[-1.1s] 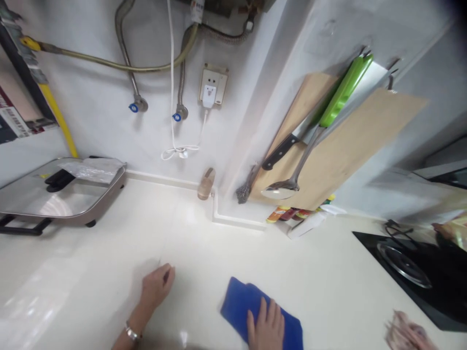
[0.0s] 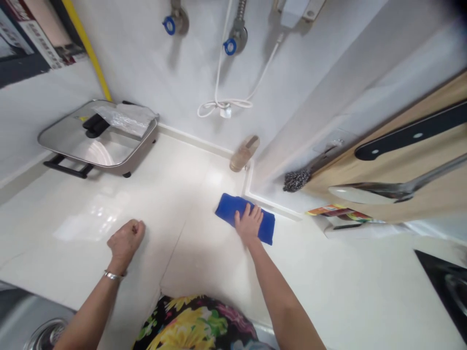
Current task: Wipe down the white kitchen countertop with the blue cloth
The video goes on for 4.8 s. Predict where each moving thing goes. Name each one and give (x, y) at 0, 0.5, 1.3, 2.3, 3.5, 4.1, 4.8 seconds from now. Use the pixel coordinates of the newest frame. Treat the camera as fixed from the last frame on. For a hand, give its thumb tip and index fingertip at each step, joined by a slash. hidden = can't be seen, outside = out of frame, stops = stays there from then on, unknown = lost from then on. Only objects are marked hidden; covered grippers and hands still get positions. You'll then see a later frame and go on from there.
blue cloth: (245, 218) (225, 242) (215, 191) (170, 172) (246, 291) (213, 275) (197, 267)
left hand: (141, 223)/(137, 233) (140, 226)/(139, 234) (141, 226)/(139, 236) (161, 215)/(161, 220) (112, 288)/(111, 301) outside (218, 269)/(212, 249)
right hand: (238, 212)/(250, 204) (218, 241)/(229, 227) (209, 189)/(218, 179) (161, 171)/(169, 160) (237, 293)/(238, 269) (201, 279)/(207, 256) (265, 312)/(259, 297)

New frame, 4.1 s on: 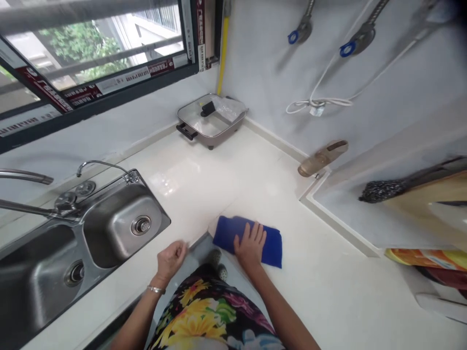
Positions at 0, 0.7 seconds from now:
blue cloth: (248, 240) (238, 226)
left hand: (186, 245)/(181, 255) (254, 237)/(255, 221)
right hand: (238, 236)/(248, 224) (285, 293)/(283, 281)

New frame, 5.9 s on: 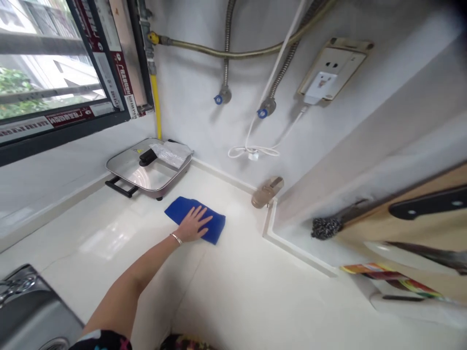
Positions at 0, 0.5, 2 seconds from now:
blue cloth: (196, 220) (198, 239) (211, 206)
left hand: (207, 230)/(212, 218) (206, 241)/(202, 229) (210, 202)/(207, 197)

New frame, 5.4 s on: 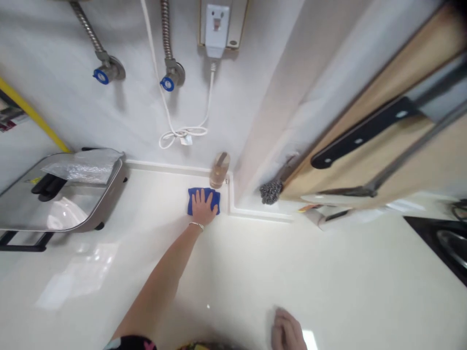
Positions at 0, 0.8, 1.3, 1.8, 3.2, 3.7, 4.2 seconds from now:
blue cloth: (204, 201) (230, 266) (290, 287) (296, 291) (311, 232) (329, 288) (343, 312)
left hand: (215, 206)/(211, 194) (243, 277)/(243, 255) (304, 311)/(302, 283) (202, 314)/(203, 299) unknown

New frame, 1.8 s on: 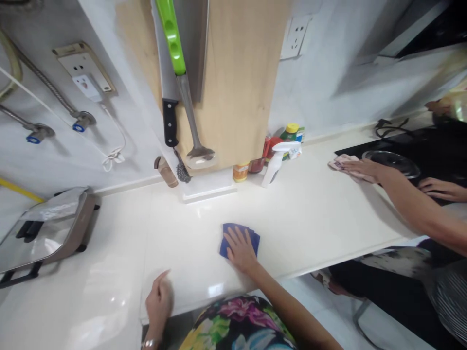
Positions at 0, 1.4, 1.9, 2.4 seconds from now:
blue cloth: (240, 242) (253, 195) (265, 231) (272, 243)
right hand: (231, 248)/(226, 234) (243, 194)/(246, 185) (249, 231)/(253, 217) (258, 243)/(264, 228)

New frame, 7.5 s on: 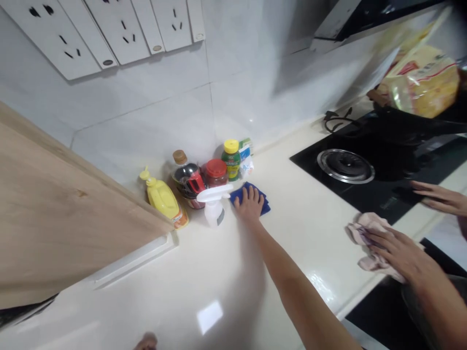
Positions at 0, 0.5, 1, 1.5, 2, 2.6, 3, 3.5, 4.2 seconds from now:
blue cloth: (250, 200) (249, 201) (256, 278) (272, 343) (322, 303) (220, 304) (204, 266) (196, 245) (197, 286)
right hand: (238, 198)/(245, 189) (238, 200)/(245, 191) (240, 278)/(246, 259) (256, 342)/(259, 314) (306, 298)/(315, 279) (206, 306)/(213, 282) (192, 267)/(199, 248) (185, 242)/(195, 228) (183, 288)/(189, 267)

